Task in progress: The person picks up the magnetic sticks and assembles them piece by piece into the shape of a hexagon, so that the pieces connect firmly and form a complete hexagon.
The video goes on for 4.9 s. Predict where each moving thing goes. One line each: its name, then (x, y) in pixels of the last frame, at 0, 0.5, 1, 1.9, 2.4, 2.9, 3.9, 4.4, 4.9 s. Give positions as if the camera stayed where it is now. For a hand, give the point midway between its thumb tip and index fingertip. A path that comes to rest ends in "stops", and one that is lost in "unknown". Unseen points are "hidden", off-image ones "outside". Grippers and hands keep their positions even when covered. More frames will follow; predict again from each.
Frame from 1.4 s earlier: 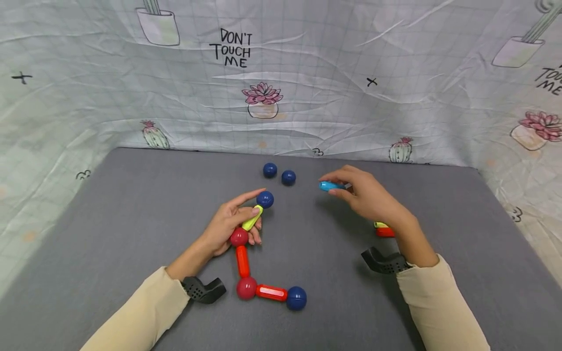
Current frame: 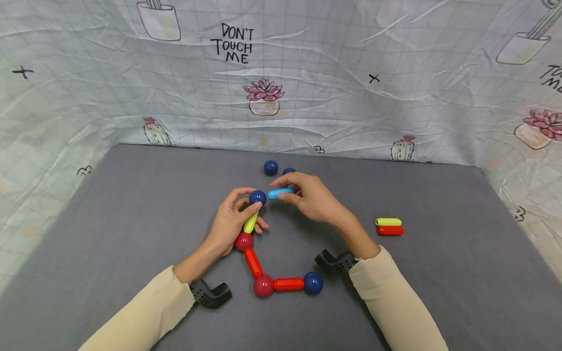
magnetic stick and ball chain: (254, 263) (254, 267) (252, 270) (253, 274) (253, 274) (254, 274) (252, 279) stops
light blue magnetic stick: (280, 194) (275, 194) (265, 195) (267, 199) (267, 199) (267, 199) (264, 203) stops
dark blue magnetic ball: (289, 173) (289, 173) (288, 177) (291, 180) (294, 185) (288, 190) (283, 194) stops
right hand: (273, 192) (270, 192) (285, 180) (286, 182) (287, 183) (284, 190) (280, 191) (278, 193) (277, 194)

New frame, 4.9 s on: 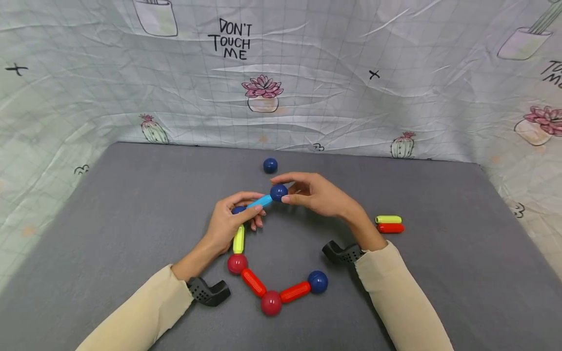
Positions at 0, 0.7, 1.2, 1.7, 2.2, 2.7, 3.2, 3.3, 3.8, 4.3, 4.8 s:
magnetic stick and ball chain: (253, 282) (252, 282) (253, 283) (253, 283) (253, 283) (254, 284) (253, 284) (253, 284) (254, 285) (253, 288) (255, 301)
light blue magnetic stick: (260, 203) (260, 204) (262, 205) (262, 206) (261, 206) (263, 207) (262, 207) (262, 207) (263, 207) (260, 209) (248, 221)
dark blue magnetic ball: (278, 193) (279, 194) (282, 197) (283, 198) (282, 198) (282, 198) (282, 199) (282, 199) (282, 200) (277, 202) (267, 207)
yellow magnetic stick: (388, 219) (388, 219) (388, 219) (387, 219) (379, 205) (357, 201) (322, 207) (319, 208) (306, 207) (297, 205) (286, 206)
right hand: (276, 192) (371, 198) (387, 213) (387, 216) (378, 204) (356, 200) (322, 206) (318, 206) (305, 206) (295, 204) (286, 204)

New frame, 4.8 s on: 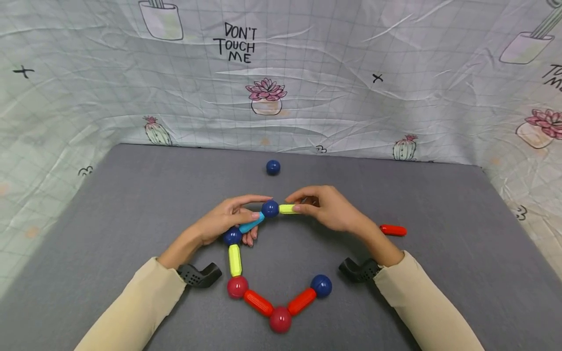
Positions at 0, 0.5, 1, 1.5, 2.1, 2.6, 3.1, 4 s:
light blue magnetic stick: (251, 223) (241, 229) (236, 226) (236, 227) (236, 227) (235, 228) stops
dark blue magnetic ball: (270, 209) (260, 210) (253, 206) (254, 207) (254, 208) stops
yellow magnetic stick: (290, 209) (280, 208) (275, 201) (275, 204) (275, 204) (274, 206) (274, 207) (273, 210)
dark blue magnetic ball: (273, 167) (273, 167) (273, 167) (273, 169) (287, 185) (301, 200) (304, 203) (294, 209)
right hand: (289, 206) (279, 204) (284, 176) (272, 171) (280, 185) (293, 201) (297, 205) (288, 210)

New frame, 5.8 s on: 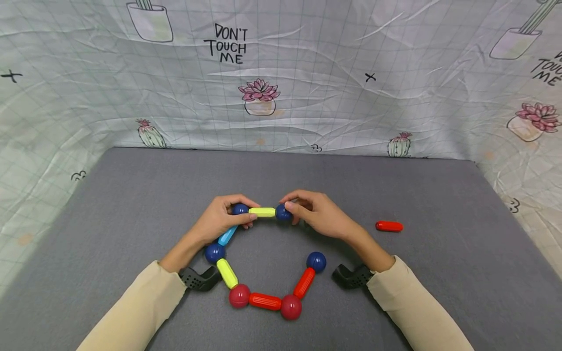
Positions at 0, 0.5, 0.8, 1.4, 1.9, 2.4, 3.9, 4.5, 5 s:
dark blue magnetic ball: (284, 212) (283, 211) (283, 210) (283, 211) (283, 212) hidden (283, 214) (282, 221) (282, 225)
red magnetic stick: (389, 226) (389, 226) (389, 226) (391, 227) (385, 226) (360, 218) (301, 224) (299, 234) (297, 239)
right hand: (282, 204) (328, 205) (367, 213) (389, 230) (383, 227) (359, 220) (300, 222) (296, 229) (294, 232)

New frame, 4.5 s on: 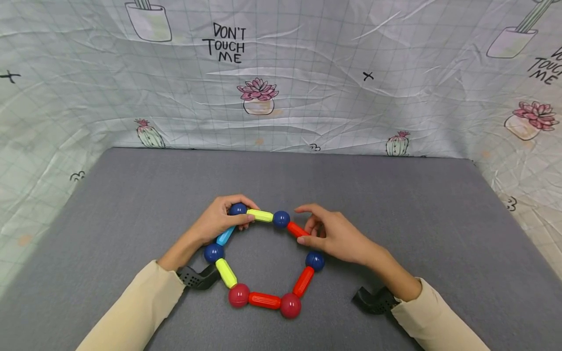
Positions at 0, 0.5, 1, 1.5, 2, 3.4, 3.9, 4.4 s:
magnetic stick and ball chain: (264, 300) (265, 300) (265, 301) (266, 301) (302, 274) (332, 242) stops
light blue magnetic stick: (226, 235) (225, 235) (226, 236) (226, 236) (241, 234) (263, 248) (264, 244) (265, 256)
dark blue magnetic ball: (238, 211) (239, 211) (239, 211) (240, 211) (245, 209) (251, 228) (253, 225) (251, 239)
yellow magnetic stick: (260, 215) (260, 218) (260, 219) (261, 219) (266, 209) (270, 212) (270, 209) (264, 220)
dark blue magnetic ball: (281, 219) (281, 224) (280, 225) (281, 226) (286, 208) (281, 203) (282, 201) (275, 205)
red magnetic stick: (298, 231) (296, 236) (295, 238) (295, 239) (305, 215) (300, 198) (301, 197) (293, 199)
left hand: (254, 215) (255, 215) (255, 216) (255, 216) (255, 210) (260, 235) (262, 231) (261, 222)
right hand: (295, 227) (293, 230) (291, 233) (290, 234) (303, 212) (335, 217) (332, 218) (330, 219)

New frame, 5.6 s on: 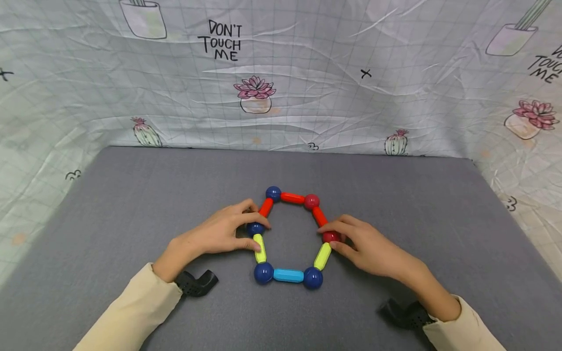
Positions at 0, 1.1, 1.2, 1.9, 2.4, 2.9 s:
dark blue magnetic ball: (256, 229) (246, 230) stops
left hand: (265, 240) (256, 247) stops

